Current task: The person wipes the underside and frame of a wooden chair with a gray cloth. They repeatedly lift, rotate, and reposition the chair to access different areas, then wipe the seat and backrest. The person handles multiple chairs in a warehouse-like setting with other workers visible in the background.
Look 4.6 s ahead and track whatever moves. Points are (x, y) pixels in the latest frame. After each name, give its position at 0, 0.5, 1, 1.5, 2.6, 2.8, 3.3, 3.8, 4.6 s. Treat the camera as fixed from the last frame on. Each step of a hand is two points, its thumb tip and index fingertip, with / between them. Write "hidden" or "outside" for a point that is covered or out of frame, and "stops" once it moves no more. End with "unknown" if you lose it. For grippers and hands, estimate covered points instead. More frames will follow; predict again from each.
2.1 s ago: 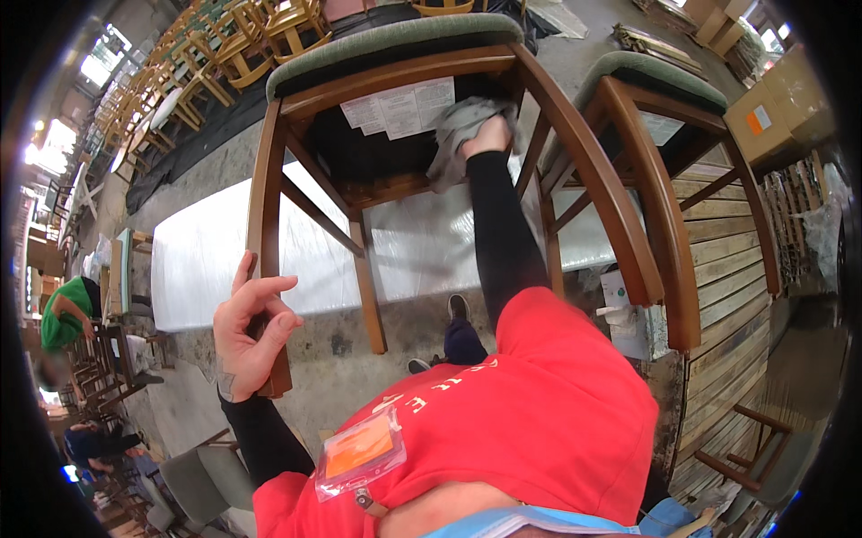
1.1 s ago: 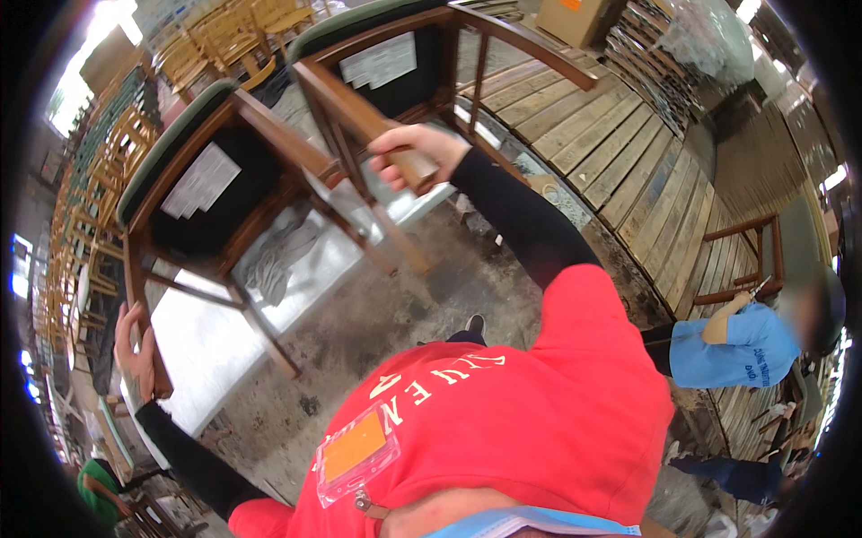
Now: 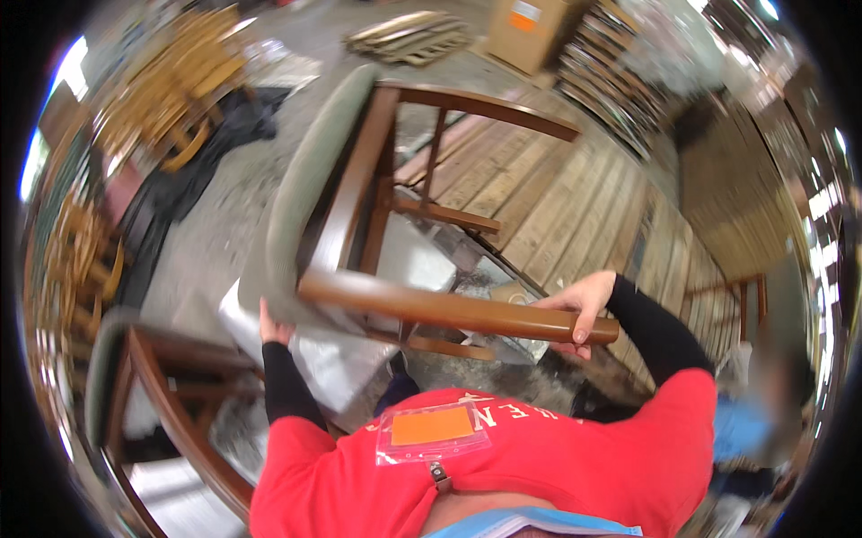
wooden chair with green upholstery: (168, 403) (168, 403) (168, 403) (168, 403) (168, 403) (168, 403) (183, 405) (242, 333) (303, 259)
wooden chair with green upholstery: (364, 222) (350, 225) (476, 185) (638, 134) (621, 182) stops
left hand: (258, 288)/(274, 293) (262, 316)/(276, 310) (253, 259)/(256, 251) (538, 19)/(529, 12) outside unknown
right hand: (573, 341)/(512, 326) (345, 155)/(354, 168) (572, 92)/(564, 97) (630, 156)/(621, 154) (397, 344)/(410, 353) (258, 410)/(259, 417) (214, 422)/(219, 423) (373, 268)/(351, 289) (333, 340)/(314, 321)

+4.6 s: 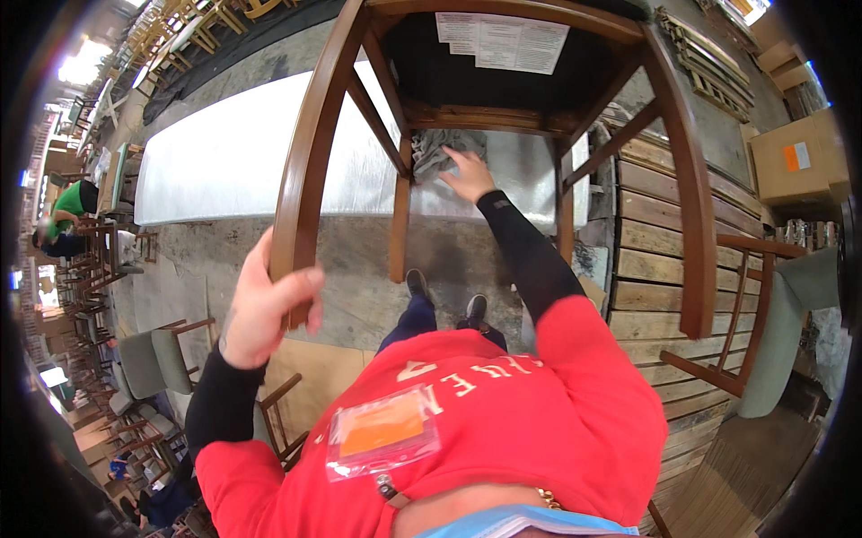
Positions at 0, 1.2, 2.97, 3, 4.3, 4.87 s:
wooden chair with green upholstery: (492, 94) (491, 97) hidden hidden (436, 100) (436, 100)
wooden chair with gray-green upholstery: hidden hidden (205, 487) (205, 487) (195, 443) (99, 438)
gray cloth: (442, 151) (402, 333) hidden hidden hidden hidden
left hand: (319, 273)/(314, 236) (338, 239)/(325, 205) (210, 478)/(218, 479) (211, 476)/(218, 477) (228, 489)/(227, 490) (141, 350)/(142, 342)
right hand: (442, 174)/(445, 146) (408, 338)/(399, 324) (292, 331)/(298, 329) (286, 334)/(292, 332) (193, 385)/(201, 389) (149, 361)/(159, 333)

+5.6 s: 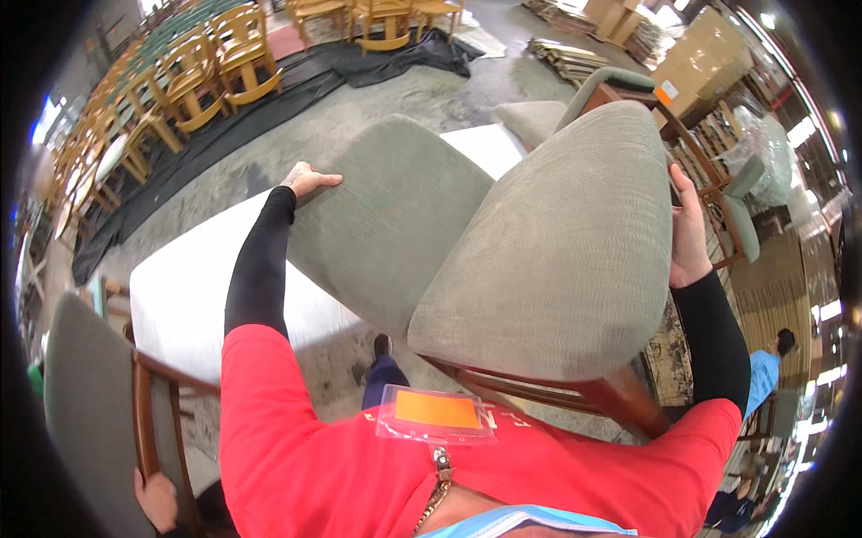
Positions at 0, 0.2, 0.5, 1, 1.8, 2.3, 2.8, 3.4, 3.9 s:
wooden chair with gray-green upholstery: (485, 256) (450, 195) (442, 131) (527, 101) (613, 189) (472, 147) (531, 160) (677, 230) (570, 161)
gray cloth: hidden hidden hidden hidden (585, 169) (569, 170) (626, 228) (650, 189) (548, 92)
left hand: (337, 174)/(312, 170) (312, 52)/(304, 49) (410, 121)/(395, 84) (443, 201)/(436, 193) (429, 225)/(425, 217) (408, 254)/(392, 271) (408, 246)/(386, 251) (459, 241)/(426, 215) (478, 262)/(422, 223)
right hand: (683, 168)/(624, 174) (620, 82)/(572, 94) (503, 62)/(495, 71) (483, 82)/(475, 93) (598, 268)/(593, 269) (553, 187)/(558, 162) (616, 226)/(610, 216) (639, 211)/(642, 158) (540, 86)/(546, 73)

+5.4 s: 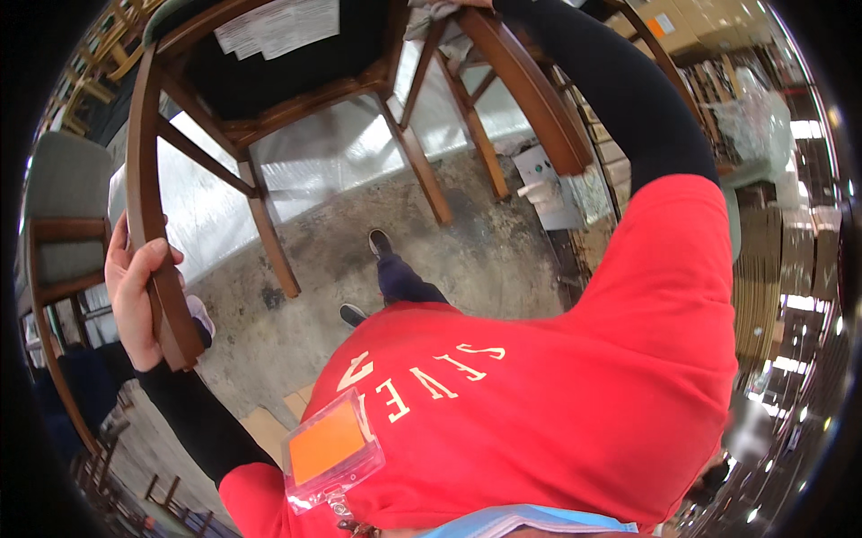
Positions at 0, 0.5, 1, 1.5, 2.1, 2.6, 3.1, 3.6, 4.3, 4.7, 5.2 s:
wooden chair with gray-green upholstery: (303, 87) (299, 108) (319, 89) (282, 99) (265, 124) (310, 74) (298, 75) (281, 76) (265, 72) (267, 53) (263, 65)
gray cloth: (438, 20) (523, 184) (400, 137) (399, 272) (337, 334) (415, 48) (400, 37) (396, 38) (184, 134) (238, 181) (237, 192)
left hand: (152, 244)/(139, 210) (144, 227)/(143, 202) (139, 264)/(129, 228) (153, 245)/(138, 209) (149, 250)/(136, 211) (149, 245)/(133, 204) (152, 257)/(133, 217) (158, 256)/(135, 210) (157, 228)/(133, 193) (162, 202)/(128, 155) (159, 220)/(128, 156)
right hand: (406, 1)/outside (558, 140)/(549, 112) (399, 152)/(414, 125) (405, 273)/(397, 244) (331, 320)/(329, 312) (381, 74)/(422, 49) (400, 44)/(445, 27) (409, 46)/(442, 32) (191, 171)/(197, 100) (229, 193)/(232, 163) (240, 187)/(250, 169)

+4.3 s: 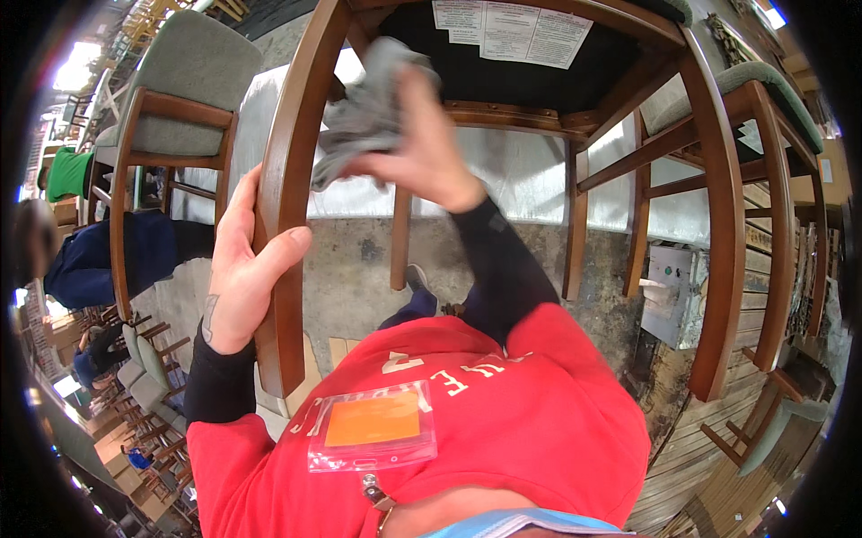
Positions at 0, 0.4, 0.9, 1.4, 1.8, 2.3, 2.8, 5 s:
wooden chair with gray-green upholstery: (498, 101) (517, 95) (502, 97) (546, 89) (516, 84) (516, 81) (522, 80) (492, 62)
gray cloth: (366, 110) (407, 160) (399, 171) (608, 140) (599, 92) (610, 74) (621, 59) (389, 80)
left hand: (297, 230)/(277, 155) (314, 211)/(282, 116) (303, 224)/(282, 117) (282, 234)/(263, 123) (269, 243)/(245, 135) (267, 249)/(243, 139) (278, 237)/(257, 130) (292, 244)/(263, 137)
right hand: (360, 147)/(396, 71) (389, 162)/(405, 133) (404, 162)/(421, 148) (624, 153)/(608, 152) (609, 101)/(603, 105) (628, 85)/(620, 85) (613, 48)/(598, 40) (386, 92)/(379, 87)

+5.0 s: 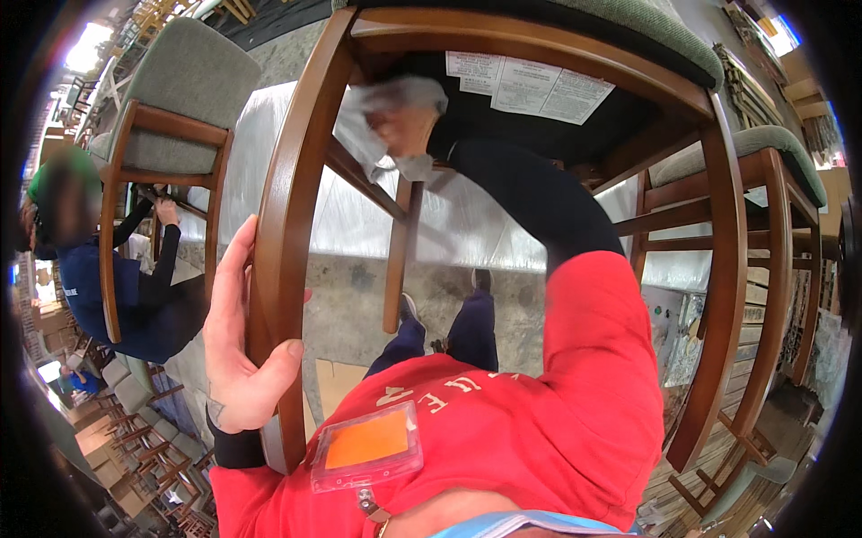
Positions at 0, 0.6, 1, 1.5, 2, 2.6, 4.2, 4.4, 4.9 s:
wooden chair with gray-green upholstery: (505, 141) (511, 147) (502, 145) (520, 149) (486, 151) (488, 146) (405, 173) (409, 160) (394, 167)
gray cloth: (387, 118) (400, 129) (489, 169) (445, 157) (577, 171) (539, 177) (409, 168) (430, 171) (429, 172)
left hand: (286, 345)/(248, 216) (291, 355)/(246, 219) (289, 348)/(227, 232) (297, 336)/(235, 217) (291, 347)/(238, 218) (291, 348)/(242, 222) (300, 370)/(247, 233) (296, 359)/(252, 223) (295, 354)/(254, 217)
right hand: (383, 131)/(376, 125) (378, 142)/(365, 124) (490, 189)/(481, 171) (435, 179)/(439, 174) (561, 184)/(567, 184) (503, 163)/(507, 166) (411, 174)/(422, 151) (433, 180)/(442, 161) (448, 158)/(457, 143)

